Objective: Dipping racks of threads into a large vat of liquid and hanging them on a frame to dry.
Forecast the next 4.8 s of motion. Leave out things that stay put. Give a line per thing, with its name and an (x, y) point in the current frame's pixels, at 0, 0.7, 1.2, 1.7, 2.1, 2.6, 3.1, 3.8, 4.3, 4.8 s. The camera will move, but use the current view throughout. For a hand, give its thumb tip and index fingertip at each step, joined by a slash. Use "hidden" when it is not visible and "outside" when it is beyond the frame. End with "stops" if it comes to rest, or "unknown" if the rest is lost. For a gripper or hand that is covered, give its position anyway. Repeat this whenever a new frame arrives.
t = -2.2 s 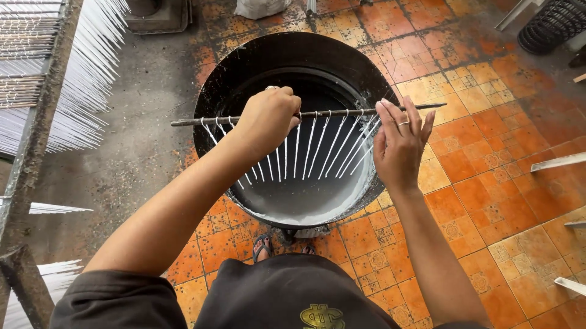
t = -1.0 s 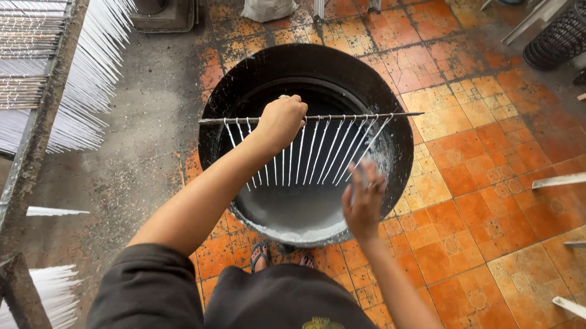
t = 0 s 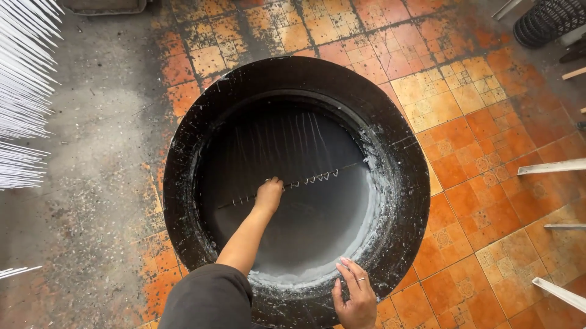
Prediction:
rod with hanging white threads: (286, 186) (310, 119) (333, 214) (342, 258) (349, 258) (353, 260) (347, 251) (330, 246) (298, 201) (321, 219)
left hand: (277, 189)/(278, 188) (282, 110)/(292, 126) (312, 213)/(306, 224) (314, 263)/(313, 258) (304, 266)/(303, 254) (318, 271)/(318, 259) (311, 258)/(313, 252) (308, 253)/(308, 246) (288, 209)/(286, 203) (305, 226)/(303, 221)
right hand: (339, 279)/(337, 263) (340, 275)/(341, 257) (419, 254)/(424, 227) (383, 268)/(379, 250) (384, 264)/(383, 247) (388, 264)/(386, 245) (391, 273)/(393, 239) (387, 294)/(408, 279) (373, 285)/(382, 268) (378, 290)/(387, 273)

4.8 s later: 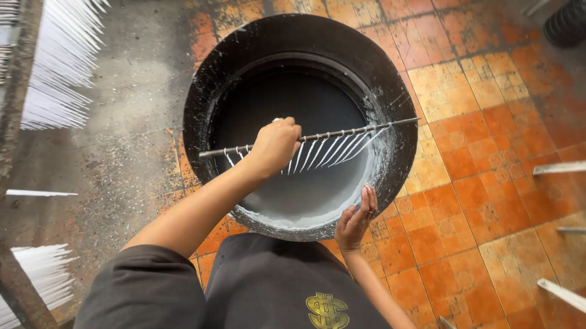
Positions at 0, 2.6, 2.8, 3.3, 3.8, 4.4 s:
rod with hanging white threads: (309, 138) hidden outside outside outside outside
left hand: (296, 144)/(294, 138) (101, 314)/(106, 308) (94, 303)/(98, 299) (83, 265)/(87, 261) (72, 265)/(78, 258) outside/(3, 260)

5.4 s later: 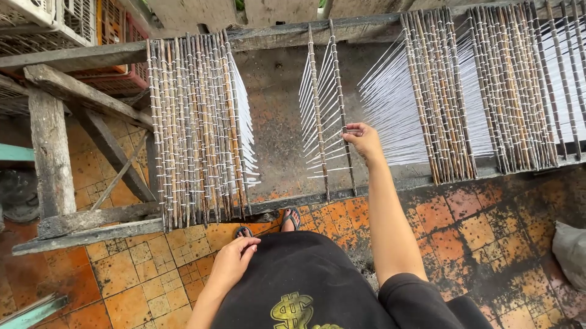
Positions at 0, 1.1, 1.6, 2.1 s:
left hand: (255, 247)/(260, 241) (326, 206)/(330, 196) (325, 211)/(331, 198) (244, 267)/(247, 261)
right hand: (342, 137)/(345, 129) (350, 176)/(352, 169) (356, 172)/(360, 162) (256, 240)/(247, 243)

